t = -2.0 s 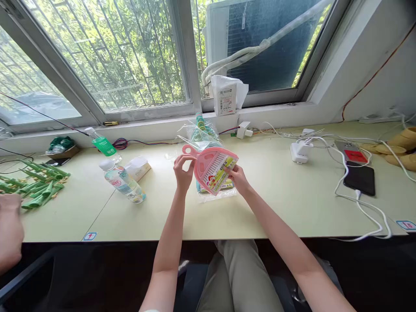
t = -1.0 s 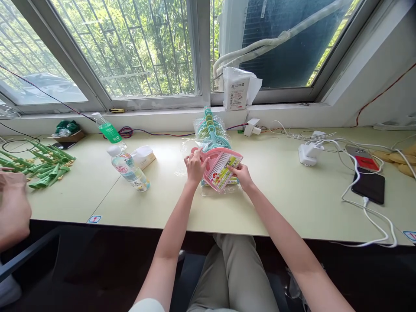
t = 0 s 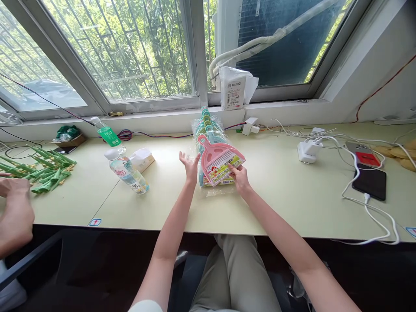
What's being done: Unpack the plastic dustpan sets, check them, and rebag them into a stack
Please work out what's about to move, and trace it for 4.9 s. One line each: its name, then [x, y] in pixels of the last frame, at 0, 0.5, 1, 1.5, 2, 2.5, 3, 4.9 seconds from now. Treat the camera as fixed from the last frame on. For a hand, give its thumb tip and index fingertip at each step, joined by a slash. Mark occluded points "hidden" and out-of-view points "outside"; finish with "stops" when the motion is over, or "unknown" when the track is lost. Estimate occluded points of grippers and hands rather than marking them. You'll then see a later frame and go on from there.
pink dustpan and brush set: [220, 161] [229, 154] [226, 155] [230, 155] [229, 155] [213, 149] [215, 153] [275, 154]
clear plastic bag: [218, 159] [229, 156] [226, 157] [230, 157] [229, 157] [213, 150] [215, 154] [275, 154]
teal dustpan: [213, 179] [213, 179] [213, 179] [213, 179] [213, 179] [213, 179] [213, 179] [220, 190]
teal hand brush: hidden hidden hidden hidden hidden [221, 173] [221, 173] [228, 182]
colorful paper label: hidden hidden hidden hidden hidden [222, 181] [222, 181] [230, 195]
clear plastic bag: [218, 185] [218, 185] [218, 185] [218, 185] [218, 185] [218, 185] [218, 185] [227, 191]
left hand: [199, 154]/[182, 149] [224, 164]/[223, 159] [222, 165]/[220, 157] [222, 165]/[224, 159] [223, 168]/[221, 157] [203, 162]/[205, 156] [201, 157]/[206, 157] [217, 176]/[210, 171]
right hand: [227, 164]/[230, 163] [235, 162]/[238, 161] [233, 161]/[234, 161] [237, 161]/[238, 161] [236, 161]/[237, 162] [244, 158]/[242, 154] [239, 159]/[236, 159] [282, 154]/[287, 144]

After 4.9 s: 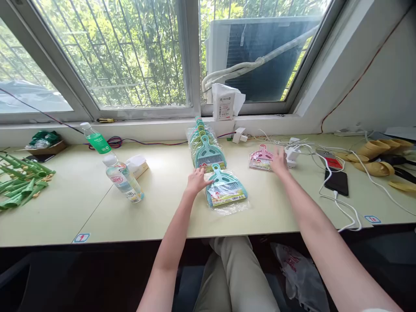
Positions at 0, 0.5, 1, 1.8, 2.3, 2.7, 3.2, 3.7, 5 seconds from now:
teal dustpan: [226, 190] [229, 186] [219, 161] [228, 161] [232, 162] [227, 163] [220, 165] [222, 168] [202, 170]
teal hand brush: [224, 185] [226, 181] [215, 158] [222, 160] [226, 160] [222, 162] [217, 165] [216, 167] [237, 177]
colorful paper label: [228, 198] [229, 194] [221, 171] [231, 170] [236, 169] [234, 174] [269, 188] [274, 181] [274, 181]
clear plastic bag: [227, 192] [227, 189] [217, 165] [219, 163] [169, 164] stops
left hand: [214, 181]/[207, 176] [216, 173]/[211, 171] [209, 164]/[208, 163] [208, 164]/[211, 164] [168, 170]/[151, 168] [211, 164]/[211, 161] [201, 161]/[204, 158] [205, 163]/[208, 158] [190, 160]/[189, 161]
right hand: [269, 159]/[273, 151] [233, 176]/[234, 175] [236, 165]/[235, 163] [230, 170]/[233, 165] [235, 168]/[237, 164] [233, 175]/[234, 169] [257, 168]/[259, 165] [219, 153]/[218, 161] [233, 164]/[234, 163]

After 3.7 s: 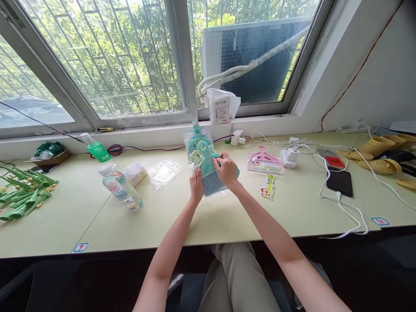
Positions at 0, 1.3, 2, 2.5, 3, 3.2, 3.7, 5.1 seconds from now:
teal dustpan: [214, 174] [198, 175] [212, 181] [211, 181] [213, 174] [215, 174] [206, 169] [207, 167]
teal hand brush: [212, 172] [234, 182] [210, 181] [210, 181] [213, 174] [215, 174] [205, 169] [206, 165]
colorful paper label: [269, 186] [269, 186] [269, 186] [269, 186] [269, 189] [270, 194] [218, 171] [213, 173]
left hand: [200, 169]/[204, 163] [187, 166]/[187, 167] [205, 172]/[206, 167] [205, 171]/[206, 169] [204, 169]/[204, 168] [207, 171]/[206, 169] [200, 166]/[198, 163] [203, 174]/[197, 161]
right hand: [215, 158]/[214, 167] [230, 168]/[231, 167] [210, 167]/[211, 161] [209, 168]/[210, 166] [262, 184]/[263, 173] [266, 196]/[262, 190] [215, 168]/[218, 155] [213, 173]/[211, 171]

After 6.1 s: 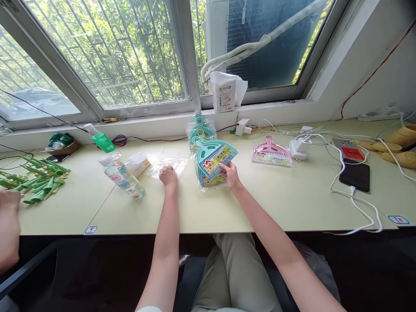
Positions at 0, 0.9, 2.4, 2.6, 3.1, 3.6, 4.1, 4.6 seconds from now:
teal dustpan: [214, 157] [205, 164] [217, 154] [214, 156] [217, 153] stops
teal hand brush: [213, 154] [203, 162] [215, 151] stops
colorful paper label: [218, 161] [211, 168] [220, 160] stops
clear plastic bag: [169, 166] [183, 143] [215, 153] stops
left hand: [173, 170]/[173, 169] [183, 157]/[186, 156] [213, 165]/[217, 162] [208, 163]/[210, 161] [212, 164]/[211, 161] [209, 162]/[207, 159] [211, 163]/[208, 160] [212, 164]/[209, 158]

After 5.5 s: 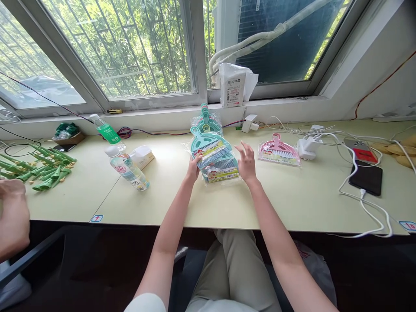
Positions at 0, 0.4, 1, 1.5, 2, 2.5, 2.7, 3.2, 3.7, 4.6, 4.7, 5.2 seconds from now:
teal dustpan: [211, 149] [216, 154] [219, 155] [222, 150] [282, 138] [275, 150] stops
teal hand brush: [209, 146] [215, 150] [218, 152] [222, 147] [283, 135] [275, 147] stops
colorful paper label: [213, 156] [218, 161] [220, 161] [225, 157] [281, 145] [274, 156] stops
clear plastic bag: [211, 151] [216, 155] [219, 156] [222, 151] [282, 139] [275, 150] stops
teal dustpan: [221, 169] [221, 169] [221, 169] [221, 169] [221, 169] [221, 169] [220, 170] [214, 153] [217, 150] [216, 159] [212, 160] [232, 148]
teal hand brush: [220, 166] [220, 166] [220, 166] [220, 166] [220, 166] [221, 165] [219, 166] [214, 150] [215, 148] [213, 157] [210, 158] [230, 146]
colorful paper label: [222, 175] [222, 175] [222, 175] [222, 175] [222, 175] [224, 177] [223, 179] [217, 164] [222, 159] [224, 162] [220, 163] [240, 155]
clear plastic bag: [222, 172] [222, 172] [222, 172] [222, 172] [222, 172] [223, 172] [221, 173] [215, 157] [217, 153] [206, 157] [193, 153] [186, 153]
left hand: [204, 156]/[202, 151] [207, 160]/[209, 159] [214, 167]/[215, 162] [215, 160]/[211, 154] [212, 158]/[208, 151] [208, 164]/[199, 164] [208, 164]/[200, 165] [206, 155]/[207, 152] [209, 159]/[208, 151] [192, 148]/[198, 153] [177, 153]/[182, 152] [195, 153]/[198, 149]
right hand: [237, 156]/[233, 148] [235, 154]/[232, 153] [235, 155]/[234, 147] [236, 155]/[238, 151] [293, 149]/[298, 146] [268, 155]/[266, 150] [234, 166]/[237, 170] [233, 150]/[233, 149] [224, 158]/[226, 161] [223, 162]/[226, 159] [222, 164]/[224, 160] [238, 156]/[242, 155]

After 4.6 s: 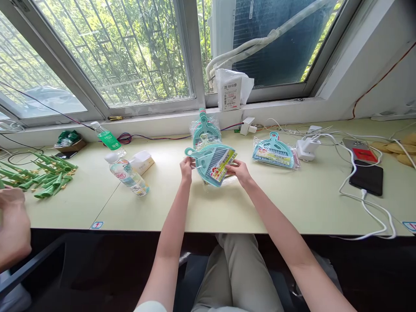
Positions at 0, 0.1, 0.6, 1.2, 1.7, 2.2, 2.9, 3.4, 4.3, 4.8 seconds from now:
teal dustpan: [213, 163] [209, 164] [229, 152] [216, 165] [218, 171] [206, 168] [197, 171] [215, 175] [219, 181] [219, 171]
teal hand brush: [211, 161] [207, 162] [227, 149] [216, 165] [219, 170] [226, 173] [234, 181] [215, 174] [220, 180] [219, 171]
colorful paper label: [222, 166] [218, 167] [238, 158] [258, 166] [270, 181] [274, 179] [274, 179] [274, 179] [274, 179] [277, 178]
clear plastic bag: [205, 160] [192, 157] [185, 157] [169, 159] stops
left hand: [190, 153]/[197, 156] [176, 157]/[181, 157] [194, 157]/[197, 153] [201, 157]/[204, 157] [208, 161]/[211, 158] [199, 157]/[201, 155] [191, 160]/[190, 162] [210, 163]/[210, 157] [217, 171]/[218, 168] [214, 169]/[214, 160]
right hand: [221, 166]/[224, 162] [220, 167]/[223, 163] [237, 159]/[240, 158] [259, 167]/[265, 163] [255, 161]/[255, 161] [219, 156]/[220, 163] [236, 165]/[237, 166] [221, 160]/[224, 162] [224, 160]/[223, 158] [273, 170]/[273, 170]

